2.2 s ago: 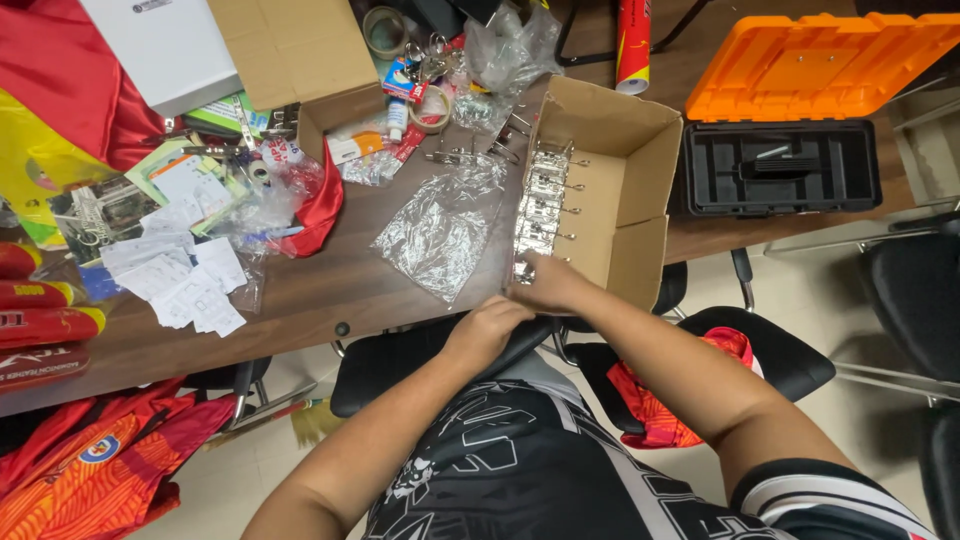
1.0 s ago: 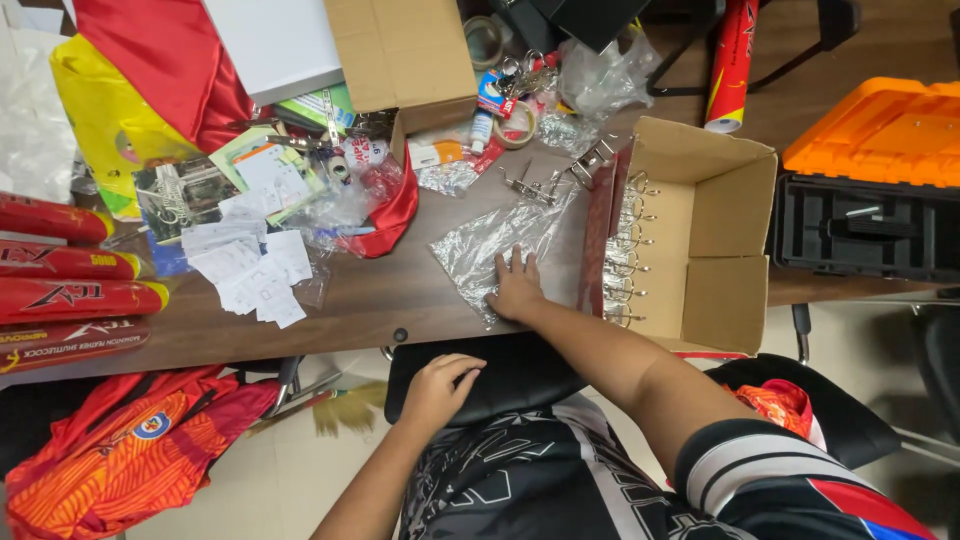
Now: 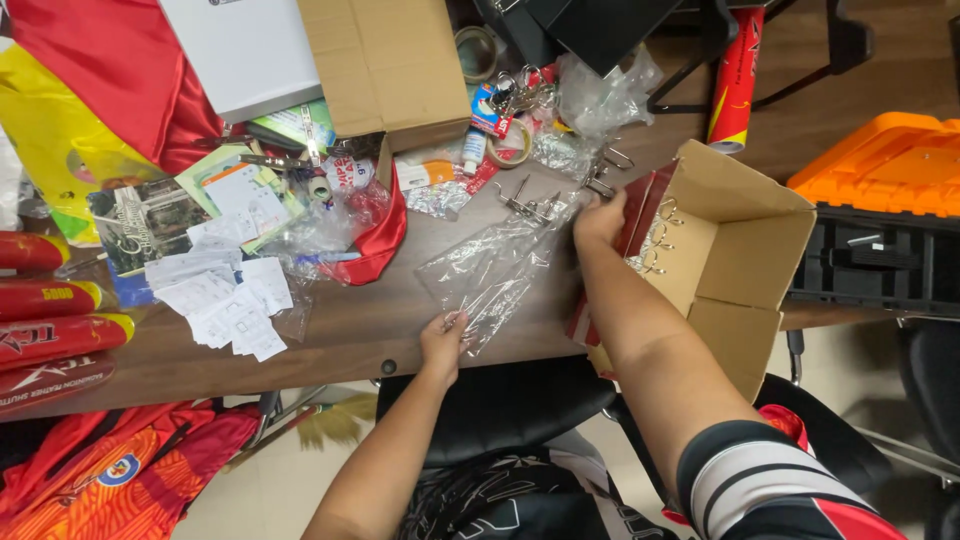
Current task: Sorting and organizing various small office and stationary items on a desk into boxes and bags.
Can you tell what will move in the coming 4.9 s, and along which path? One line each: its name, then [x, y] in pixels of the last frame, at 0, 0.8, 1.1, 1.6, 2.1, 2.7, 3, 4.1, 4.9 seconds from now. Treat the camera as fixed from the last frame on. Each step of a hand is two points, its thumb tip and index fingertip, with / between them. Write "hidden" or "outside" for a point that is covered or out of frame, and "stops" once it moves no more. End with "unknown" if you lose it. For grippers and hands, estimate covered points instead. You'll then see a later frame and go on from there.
clear plastic bag: [495, 270] [520, 270] [527, 273] [428, 299] [421, 293] [416, 308] stops
metal lever arch binder mechanism: [528, 207] [528, 207] [528, 207] [521, 206] [494, 276] [441, 317] [438, 327] [508, 407] [593, 424]
metal lever arch binder mechanism: [605, 172] [605, 172] [605, 172] [605, 172] [605, 172] [605, 172] [607, 169] [525, 389] [658, 396]
left hand: [463, 315]/[464, 313] [491, 316]/[493, 311] [476, 327]/[466, 306] [388, 353]/[349, 331] [414, 342]/[409, 323] [446, 335]/[438, 311] [435, 349]/[426, 324] [511, 383]/[497, 368] [560, 369]/[573, 378]
right hand: [594, 197]/[618, 188] [567, 187]/[571, 193] [613, 205]/[613, 206] [538, 218]/[547, 193] [505, 271]/[507, 267] [558, 202]/[565, 179] [601, 189]/[611, 180] [530, 359]/[519, 350] [656, 372]/[642, 365]

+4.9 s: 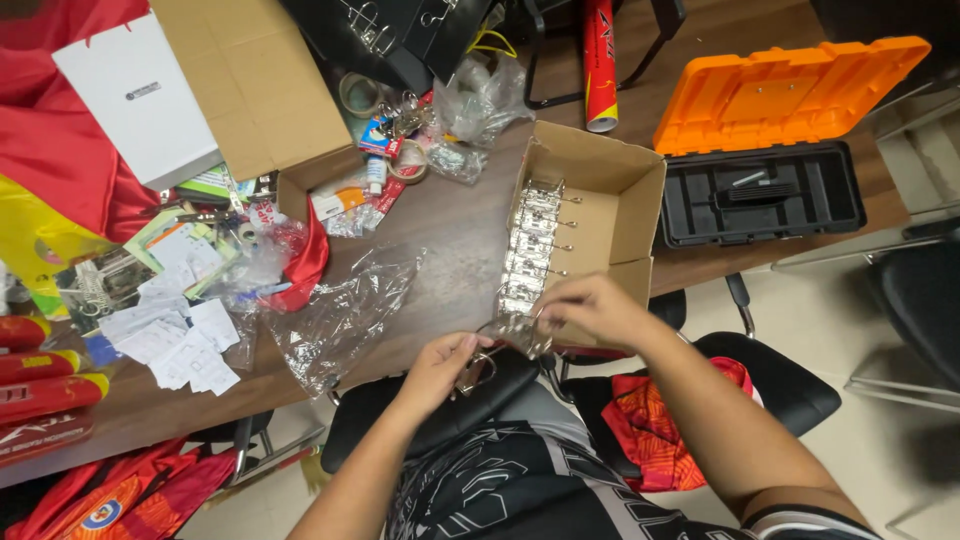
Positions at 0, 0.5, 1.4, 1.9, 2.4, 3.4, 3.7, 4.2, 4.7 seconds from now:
metal lever arch binder mechanism: [471, 369] [455, 382] [462, 387] [491, 338] [485, 320] [536, 254] [526, 253] stops
metal lever arch binder mechanism: [521, 332] [550, 200] stops
left hand: [472, 340]/[490, 349] [445, 364]/[463, 372] [450, 367]/[468, 373] [457, 315]/[469, 337] [482, 321]/[476, 291] [468, 377]/[465, 343] [461, 384]/[460, 354] [454, 386]/[456, 359] [441, 390]/[441, 363]
right hand: [547, 323]/[536, 319] [551, 208]/[553, 203] [543, 215]/[551, 185] [526, 323]/[501, 299] [537, 310]/[519, 292] [540, 245]/[534, 240] [527, 243]/[523, 238] [527, 259]/[529, 239] [503, 185]/[502, 178]

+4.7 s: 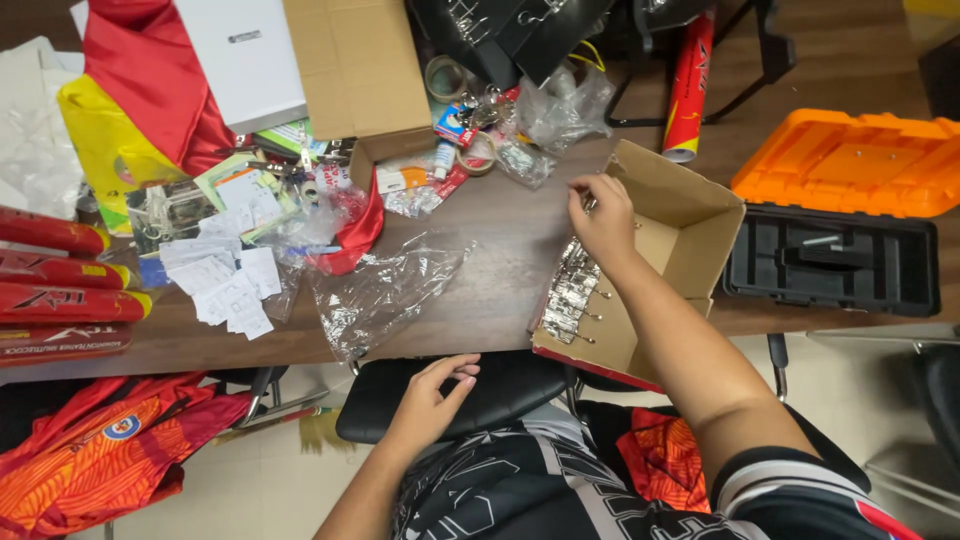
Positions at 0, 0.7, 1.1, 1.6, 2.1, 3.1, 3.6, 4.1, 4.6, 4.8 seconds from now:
metal lever arch binder mechanism: [490, 110] [498, 104] [493, 115] [486, 259] [483, 294] [527, 321] [523, 318] [608, 309] [588, 301] [588, 296]
metal lever arch binder mechanism: [477, 114] [490, 112] [484, 122] [473, 265] [463, 307] [503, 323] [494, 314] [486, 316] [469, 328] [465, 332]
left hand: [470, 382]/[475, 356] [414, 399]/[412, 375] [414, 376]/[415, 352] [461, 311]/[439, 268] [485, 324]/[454, 285] [499, 346]/[510, 289] [492, 328]/[492, 299] [484, 332]/[479, 308] [468, 346]/[463, 323] [465, 350]/[459, 325]
right hand: [572, 193]/[573, 185] [495, 103]/[501, 91] [501, 109]/[505, 105] [506, 283]/[503, 268] [506, 339]/[506, 271] [547, 293]/[549, 282] [538, 310]/[534, 287] [605, 301]/[602, 286] [606, 283]/[604, 277] [597, 282]/[598, 279]

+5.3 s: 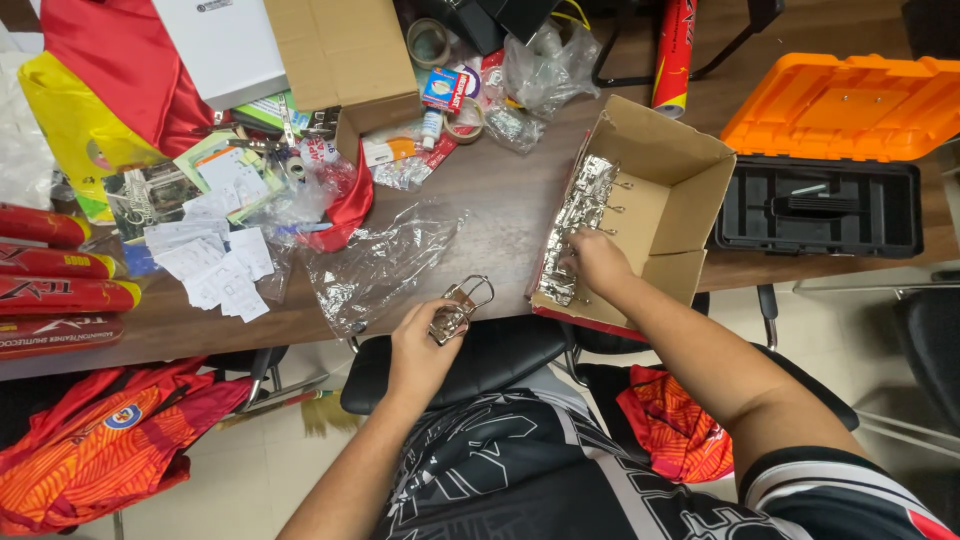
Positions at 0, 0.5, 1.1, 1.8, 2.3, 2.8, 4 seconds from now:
metal lever arch binder mechanism: [458, 310] [464, 315] [471, 318] [477, 321] [491, 315] [559, 270] [558, 275]
left hand: [461, 327]/[452, 303] [468, 332]/[458, 308] [472, 336]/[465, 310] [481, 338]/[473, 313] [495, 337]/[486, 307] [547, 307]/[534, 250] [475, 324]/[476, 305]
right hand: [564, 263]/[566, 245] [564, 258]/[567, 251] [557, 284]/[559, 250] [576, 246]/[584, 244] [551, 250]/[546, 239] [578, 240]/[569, 239] [562, 254]/[569, 252]

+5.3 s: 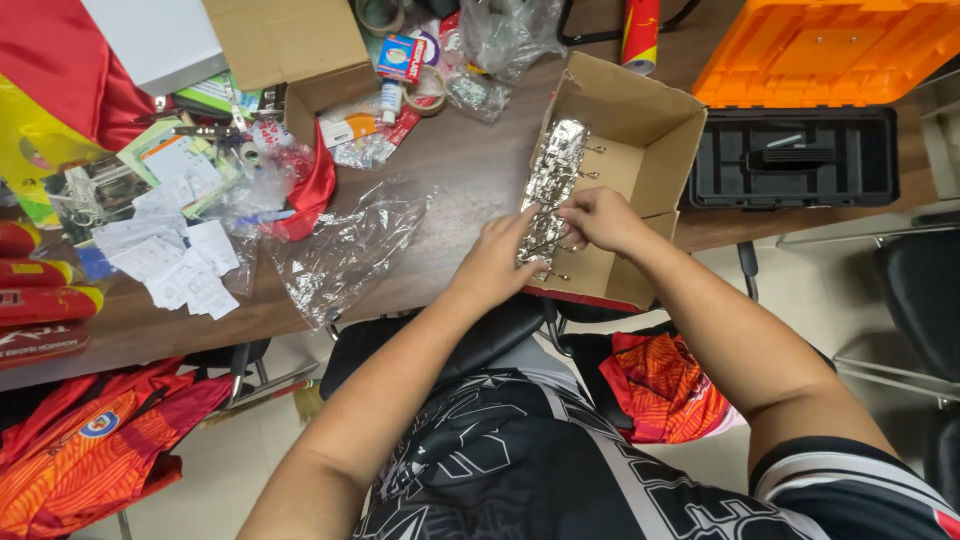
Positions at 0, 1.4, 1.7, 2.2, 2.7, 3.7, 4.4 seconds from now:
metal lever arch binder mechanism: [543, 240] [527, 248] [526, 251] [525, 249] [528, 242] [523, 233] [519, 237]
left hand: [546, 270]/[531, 200] [511, 247]/[510, 219] [460, 278]/[461, 264] [454, 311]/[455, 297] [508, 237]/[513, 220] [497, 232]/[496, 228] [497, 243]/[496, 237]
right hand: [562, 213]/[559, 219] [538, 235]/[530, 226] [528, 239]/[521, 231] [535, 243]/[518, 223] [557, 223]/[560, 215] [568, 176]/[566, 177] [569, 179]/[567, 166]

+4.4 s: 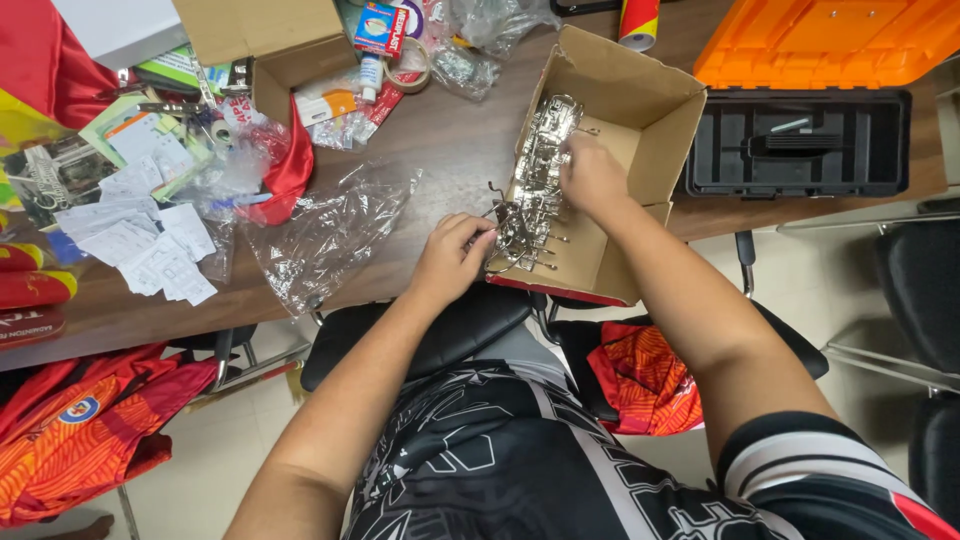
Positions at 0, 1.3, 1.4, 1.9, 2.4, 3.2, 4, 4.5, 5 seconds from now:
right hand: [568, 165]/[566, 152] [546, 190]/[548, 190] [550, 191]/[570, 175] [558, 143]/[565, 152] [587, 152]/[602, 161] [579, 144]/[589, 122] [573, 131]/[574, 131] [569, 115]/[566, 120] [585, 139]/[584, 141]

